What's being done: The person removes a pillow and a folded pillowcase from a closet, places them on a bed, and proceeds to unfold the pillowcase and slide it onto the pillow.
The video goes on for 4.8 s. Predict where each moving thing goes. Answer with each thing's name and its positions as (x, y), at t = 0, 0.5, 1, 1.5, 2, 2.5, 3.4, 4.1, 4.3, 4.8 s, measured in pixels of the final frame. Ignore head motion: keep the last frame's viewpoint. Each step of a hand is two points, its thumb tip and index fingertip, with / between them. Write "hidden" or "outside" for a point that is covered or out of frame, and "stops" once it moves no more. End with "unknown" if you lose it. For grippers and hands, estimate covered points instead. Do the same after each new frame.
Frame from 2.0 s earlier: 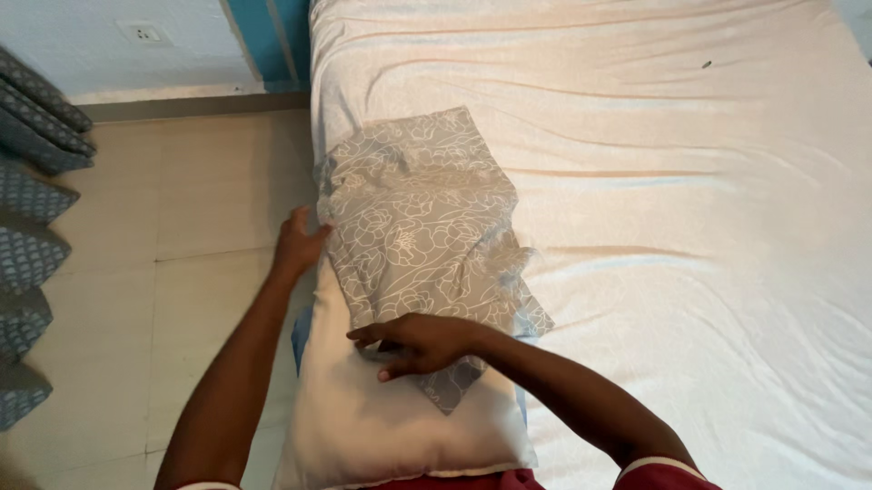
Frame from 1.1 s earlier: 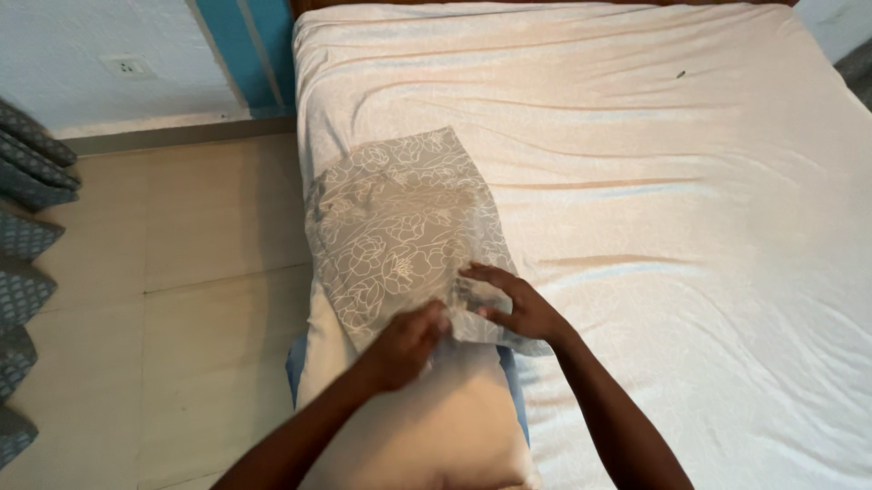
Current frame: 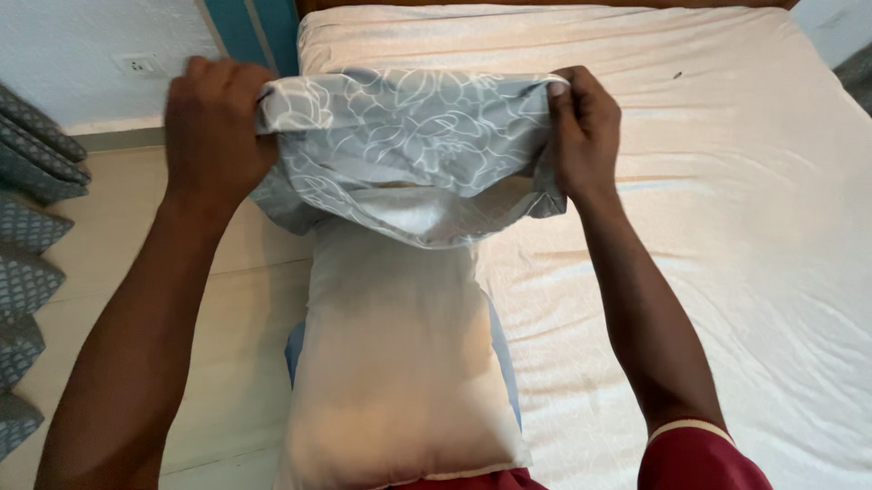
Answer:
gray floral pillowcase: (409, 150) (326, 242) (405, 280) (415, 298) (416, 280) (433, 229) (424, 51) (395, 180) (396, 180) (398, 148)
left hand: (267, 122)/(261, 90) (308, 165)/(294, 141) (468, 352)/(464, 327) (400, 320)/(392, 302) (350, 289)/(329, 277) (246, 242)/(268, 222) (216, 35)/(180, 14) (324, 234)/(310, 229) (327, 240)/(303, 231) (222, 127)/(225, 100)
right hand: (556, 79)/(546, 94) (378, 397)/(336, 397) (426, 313)/(422, 285) (455, 313)/(444, 296) (507, 198)/(509, 199) (649, 152)/(661, 142) unknown

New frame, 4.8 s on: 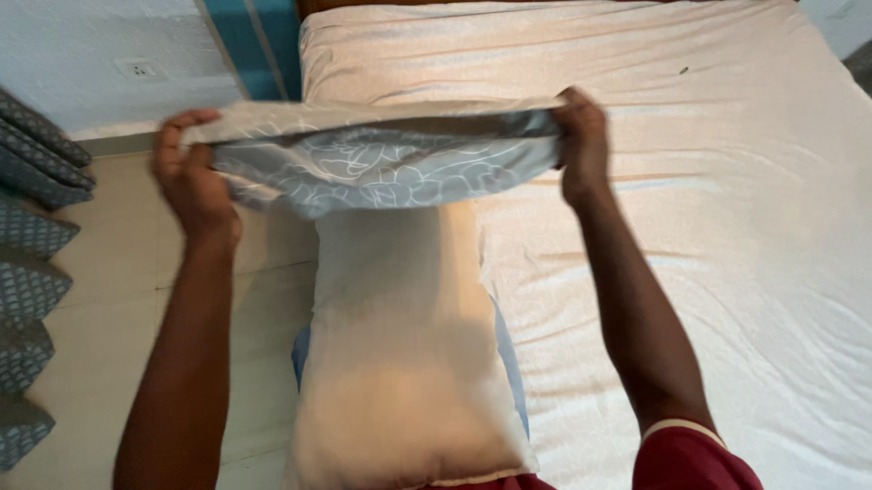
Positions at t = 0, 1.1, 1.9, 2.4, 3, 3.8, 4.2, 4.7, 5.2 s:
gray floral pillowcase: (388, 157) outside (386, 134) (393, 125) (393, 145) (393, 145) (393, 145) (386, 135) (386, 136)
cream pillow: (405, 347) (405, 347) (405, 347) (405, 347) (414, 366) (405, 354) (404, 358) (400, 351) (401, 352)
left hand: (211, 143)/(213, 116) outside (330, 228)/(296, 211) (321, 252)/(298, 258) (341, 274)/(320, 273) (338, 267)/(329, 266) (321, 264)/(316, 247) (312, 285)/(309, 265) (317, 288)/(324, 275)

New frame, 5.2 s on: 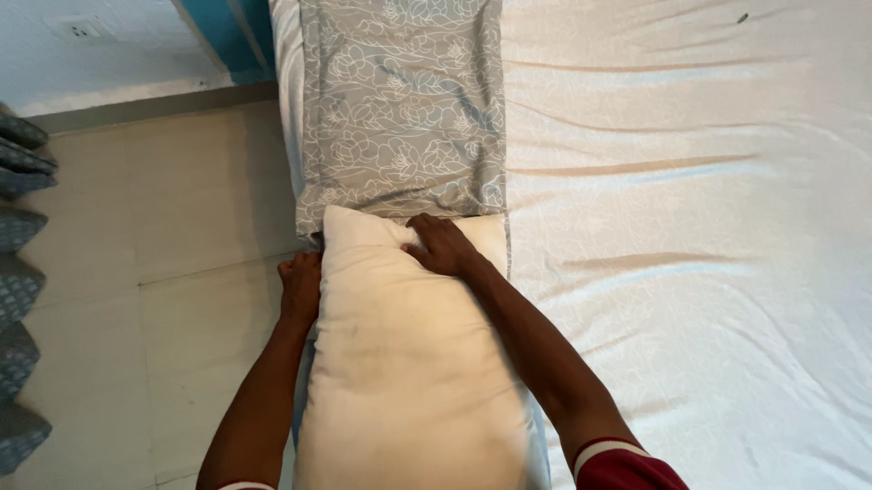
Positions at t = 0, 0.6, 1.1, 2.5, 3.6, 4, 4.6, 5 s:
cream pillow: (411, 354) (412, 354) (412, 353) (429, 356) (428, 355) (421, 346) stops
left hand: (320, 276)/(328, 261) (322, 260)/(326, 251) (326, 236)/(327, 229) (355, 231)/(350, 228) (351, 232)/(343, 229) (349, 234)/(344, 234) (353, 233)/(339, 219) (344, 231)/(326, 231)
right hand: (405, 248)/(409, 226) (409, 250)/(407, 231) (413, 250)/(407, 233) (402, 232)/(400, 209) (410, 213)/(429, 194) (420, 207)/(444, 190) (429, 204)/(437, 191) (449, 203)/(458, 189)

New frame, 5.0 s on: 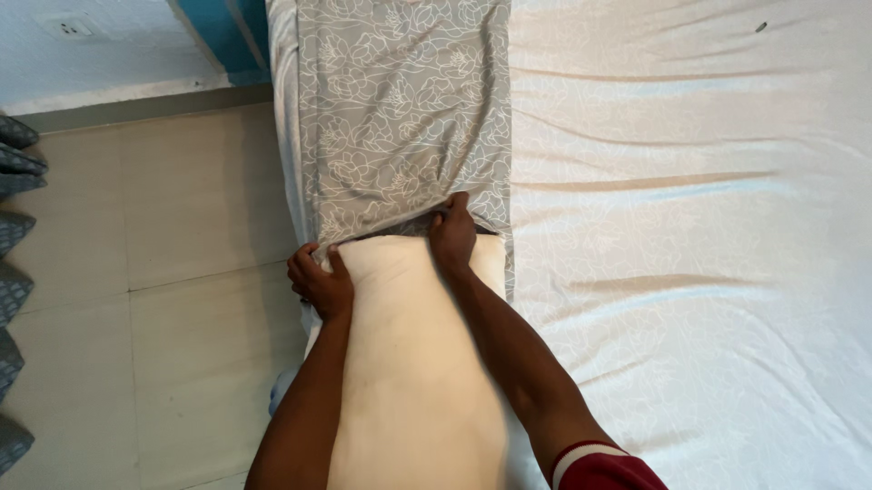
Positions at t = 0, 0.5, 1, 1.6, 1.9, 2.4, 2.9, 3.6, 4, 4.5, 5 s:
gray floral pillowcase: (405, 116) (407, 116) (401, 129) (404, 148) (405, 153) (408, 161) (404, 179) (403, 173) (396, 174) stops
cream pillow: (416, 361) (416, 361) (416, 361) (411, 381) (409, 386) (416, 384) (411, 403) (413, 402) (417, 422) (408, 424) (406, 416)
left hand: (333, 246)/(315, 245) (321, 245)/(310, 253) (318, 253)/(309, 261) (309, 266)/(301, 268) (290, 262)/(286, 263) (323, 292)/(313, 290) (295, 308)/(290, 306) (333, 290)/(319, 277) (350, 273)/(332, 257) (310, 281)/(304, 290) (321, 283)/(321, 294)
right hand: (442, 217)/(451, 203) (492, 226)/(496, 213) (496, 239)/(496, 235) (498, 246)/(497, 253) (503, 237)/(503, 241) (485, 257)/(491, 262) (498, 266)/(509, 268) (490, 264)/(496, 247) (424, 300)/(424, 288) (390, 303)/(380, 285) (339, 309)/(349, 263)

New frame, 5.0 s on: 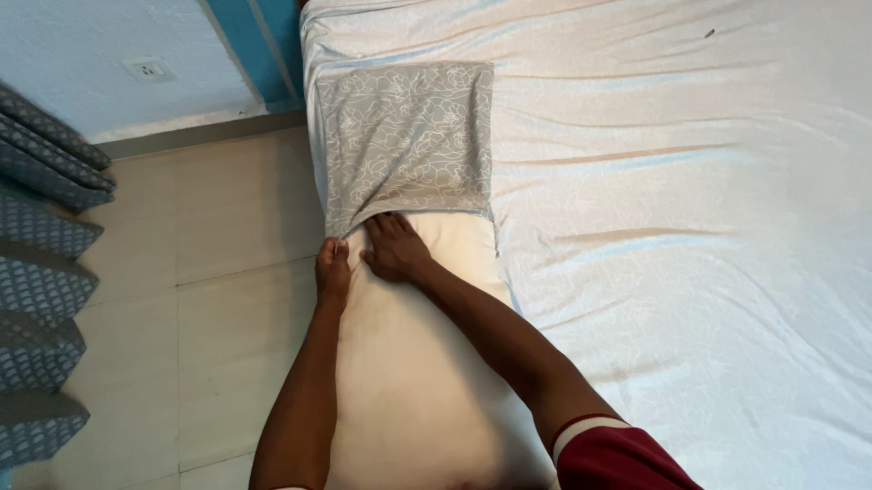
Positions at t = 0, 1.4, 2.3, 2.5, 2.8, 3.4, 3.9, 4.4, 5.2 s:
gray floral pillowcase: (406, 143) (399, 151) (402, 158) (405, 156) (406, 160) (399, 155) (398, 161) (396, 167) (400, 171)
cream pillow: (422, 347) (408, 351) (405, 353) (410, 351) (411, 350) (419, 354) (420, 351) (422, 352) (427, 351)
left hand: (344, 243)/(344, 254) (312, 260)/(304, 250) (328, 303)/(330, 284) (335, 317)/(335, 301) (328, 317)/(327, 304) (377, 255)/(376, 239) (361, 271)/(359, 266) (362, 267)/(361, 264) (365, 266)/(357, 272)
right hand: (362, 256)/(369, 218) (377, 237)/(379, 219) (380, 238)/(380, 221) (377, 245)/(376, 229) (373, 246)/(377, 227) (377, 250)/(383, 235) (416, 219)/(425, 202) (446, 231)/(447, 219) (451, 229)/(452, 214)

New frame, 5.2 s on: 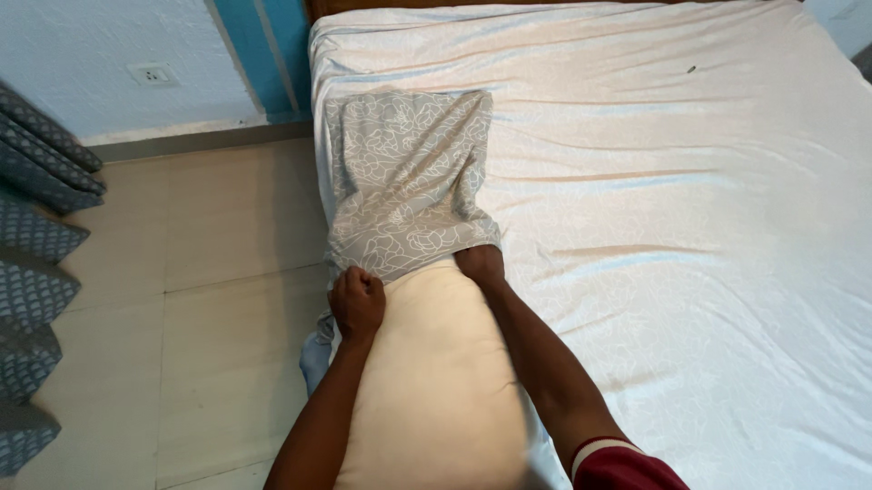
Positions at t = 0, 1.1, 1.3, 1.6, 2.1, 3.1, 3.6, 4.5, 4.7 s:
cream pillow: (433, 361) (427, 355) stops
left hand: (374, 275)/(366, 280) (354, 277)/(329, 288) (353, 277)/(328, 289) (347, 281)/(329, 290) (344, 292)/(331, 308) (347, 275)/(344, 269) (338, 274)/(337, 271) (335, 279)/(332, 276) (335, 282)/(333, 278)
right hand: (459, 240)/(460, 225) (463, 246)/(468, 237) (463, 248)/(469, 245) (472, 254)/(477, 256) (478, 262)/(481, 260) (474, 253)/(483, 245) (480, 252)/(480, 246) (472, 260)/(475, 261) (474, 261)/(475, 260)

